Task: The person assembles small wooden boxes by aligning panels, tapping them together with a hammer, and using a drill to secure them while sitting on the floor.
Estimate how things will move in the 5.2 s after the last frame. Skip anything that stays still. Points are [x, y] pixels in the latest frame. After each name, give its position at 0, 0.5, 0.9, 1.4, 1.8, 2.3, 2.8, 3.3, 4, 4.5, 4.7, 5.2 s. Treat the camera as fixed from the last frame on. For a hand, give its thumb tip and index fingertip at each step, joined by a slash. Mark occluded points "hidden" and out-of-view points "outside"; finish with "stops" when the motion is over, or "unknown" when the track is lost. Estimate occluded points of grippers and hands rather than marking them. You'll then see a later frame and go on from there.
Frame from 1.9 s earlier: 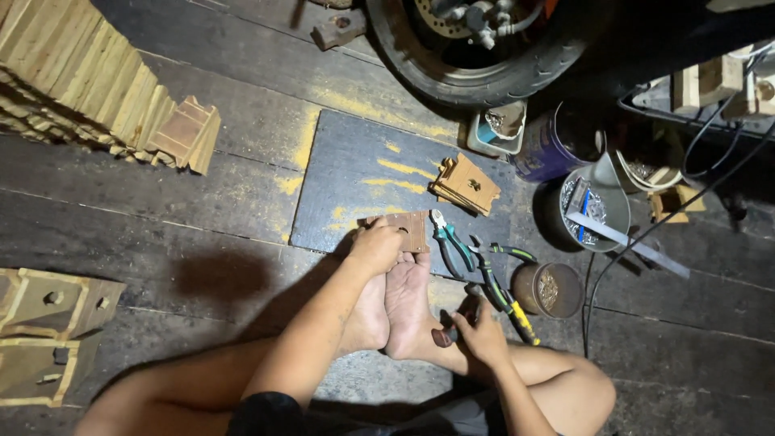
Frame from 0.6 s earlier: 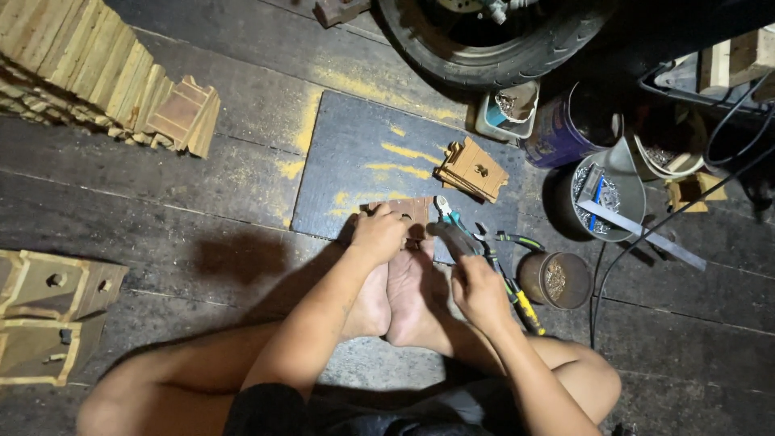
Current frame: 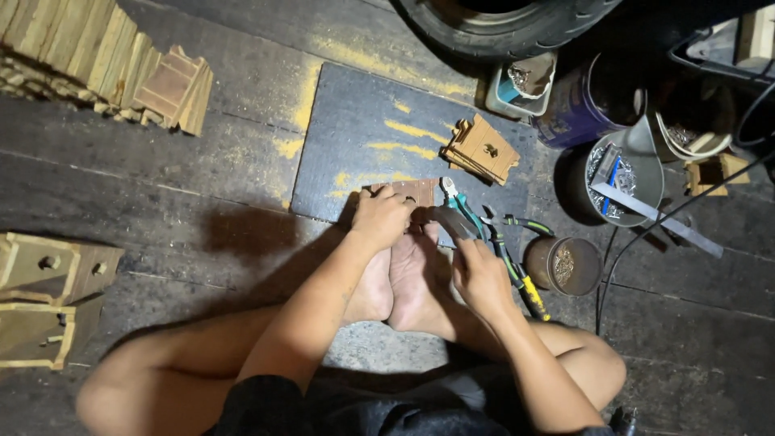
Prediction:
partly assembled wooden box with keyhole: [407, 199] [405, 204] [405, 200] [404, 194] [407, 199] [405, 201] [417, 185] [501, 286] [440, 237] [395, 278] [382, 282] [333, 241]
small light wooden panel: hidden hidden hidden hidden hidden hidden hidden [544, 357] [478, 233] [449, 240] stops
claw hammer with red and black handle: [458, 233] [455, 244] [459, 241] [455, 232] [450, 237] [442, 245] [473, 287] hidden hidden [510, 302] [510, 302] [491, 305]
left hand: [409, 222]/[410, 215] [407, 214]/[409, 216] [408, 215]/[411, 215] [406, 211]/[410, 213] [407, 219]/[406, 220] [400, 216]/[409, 212] [413, 214]/[417, 193] [471, 305]/[479, 311] [423, 276]/[428, 242] [378, 276]/[375, 282] [369, 273]/[368, 273] [322, 238]/[325, 237]
right hand: [458, 262]/[456, 249] [453, 263]/[453, 250] [455, 264]/[456, 261] [450, 266]/[453, 251] [452, 265]/[448, 238] [448, 272]/[447, 248] [474, 304]/[478, 276] [551, 378]/[536, 362] [488, 226]/[494, 226] [475, 256]/[491, 244] [489, 271]/[510, 247] [482, 315]/[485, 301]

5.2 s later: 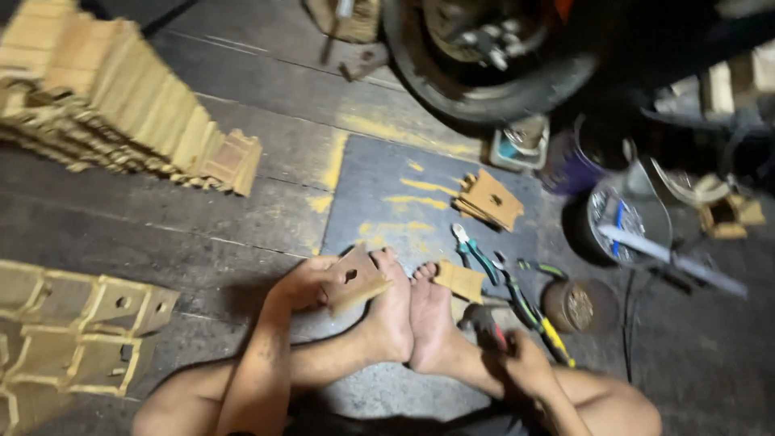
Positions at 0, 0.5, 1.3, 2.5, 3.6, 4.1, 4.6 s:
partly assembled wooden box with keyhole: [354, 280] [308, 247] [312, 251] [313, 265] [362, 260] [382, 267] [403, 277]
claw hammer with red and black handle: [496, 335] [355, 245] [314, 222] [409, 203] [428, 224] stops
green and black pliers: [521, 279] [521, 279] [521, 279] [521, 279] [511, 278] [508, 274] [473, 367]
left hand: [345, 276]/[347, 276] [307, 246]/[300, 237] [313, 246]/[305, 241] [302, 257]/[294, 259] [377, 294]/[353, 265] [387, 301]/[379, 277] [396, 312]/[399, 285]
right hand: [498, 356]/[500, 342] [393, 276]/[389, 246] [363, 248]/[345, 235] [414, 221]/[413, 198] [512, 305]/[518, 260] [494, 287]/[521, 239] [483, 384]/[475, 345]

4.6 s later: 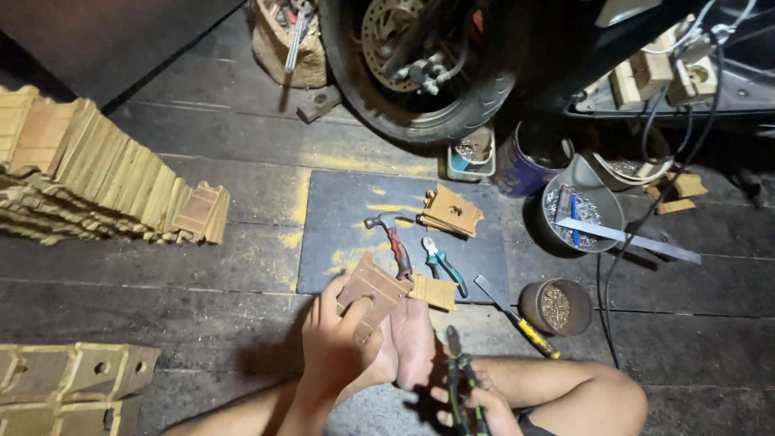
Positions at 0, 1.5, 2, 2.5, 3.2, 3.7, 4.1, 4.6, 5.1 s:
partly assembled wooden box with keyhole: [372, 297] [387, 299] [386, 305] [389, 301] [388, 301] [375, 301] [347, 285] [356, 270] [350, 252]
small light wooden panel: [432, 292] [432, 292] [432, 292] [432, 292] [432, 292] [432, 292] [432, 292] [433, 289] [441, 255]
green and black pliers: [461, 378] [461, 355] [452, 359] [474, 341] [448, 324] [485, 312] [497, 246] [504, 266] [504, 266]
left hand: [369, 331]/[368, 305] [390, 327]/[385, 309] [377, 340]/[382, 319] [388, 333]/[384, 316] [387, 334]/[385, 315] [382, 326]/[374, 310] [362, 309]/[346, 291] [357, 297]/[345, 280] [359, 278]/[344, 263]
right hand: [473, 392]/[461, 355] [457, 393]/[457, 342] [463, 377]/[433, 361] [461, 367]/[474, 351] [448, 362]/[463, 342] [479, 347]/[482, 333] [493, 267]/[507, 262] [437, 297]/[462, 277] [441, 270]/[452, 265]

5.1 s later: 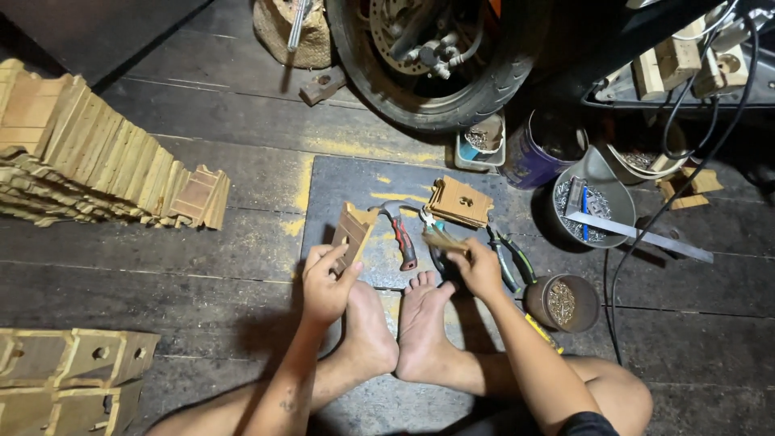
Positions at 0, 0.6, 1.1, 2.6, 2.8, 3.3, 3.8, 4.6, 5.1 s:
partly assembled wooden box with keyhole: [351, 239] [357, 247] [391, 249] [403, 257] stops
small light wooden panel: [444, 242] [403, 256] [412, 262] [425, 262] [428, 261] hidden hidden hidden hidden
red electric drill: hidden hidden hidden [653, 428] [653, 428] [653, 428] outside [636, 393] [495, 271]
left hand: [360, 266]/[345, 249] [365, 273]/[356, 254] [391, 273]/[389, 256] [399, 286]/[403, 265] [399, 283]/[403, 264] [398, 286]/[402, 266] [393, 283]/[398, 269] [401, 282]/[401, 268] [405, 275]/[405, 269]
right hand: [445, 257]/[455, 252] [415, 262]/[421, 257] [419, 278]/[423, 274] [433, 273]/[436, 271] [434, 275]/[436, 271] [438, 278]/[443, 275] outside [426, 258]/[400, 268] [394, 281]/[415, 248]

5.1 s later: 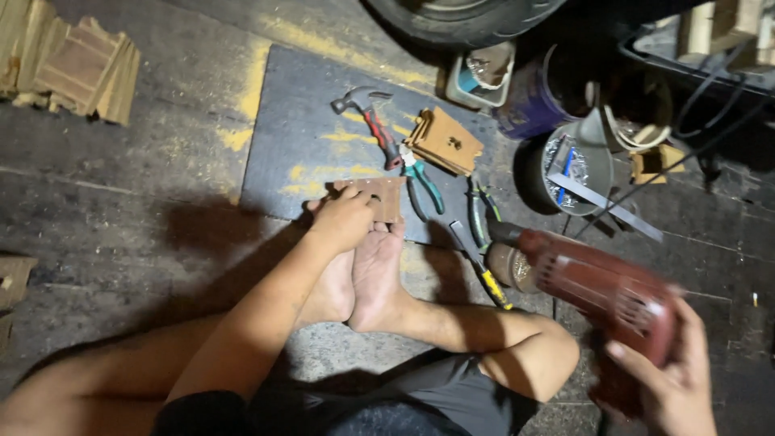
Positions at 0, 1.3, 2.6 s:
red electric drill: [599, 297] [462, 230] [439, 221]
right hand: [375, 237]/[402, 198] [502, 278]/[517, 213] [484, 274]/[504, 200]

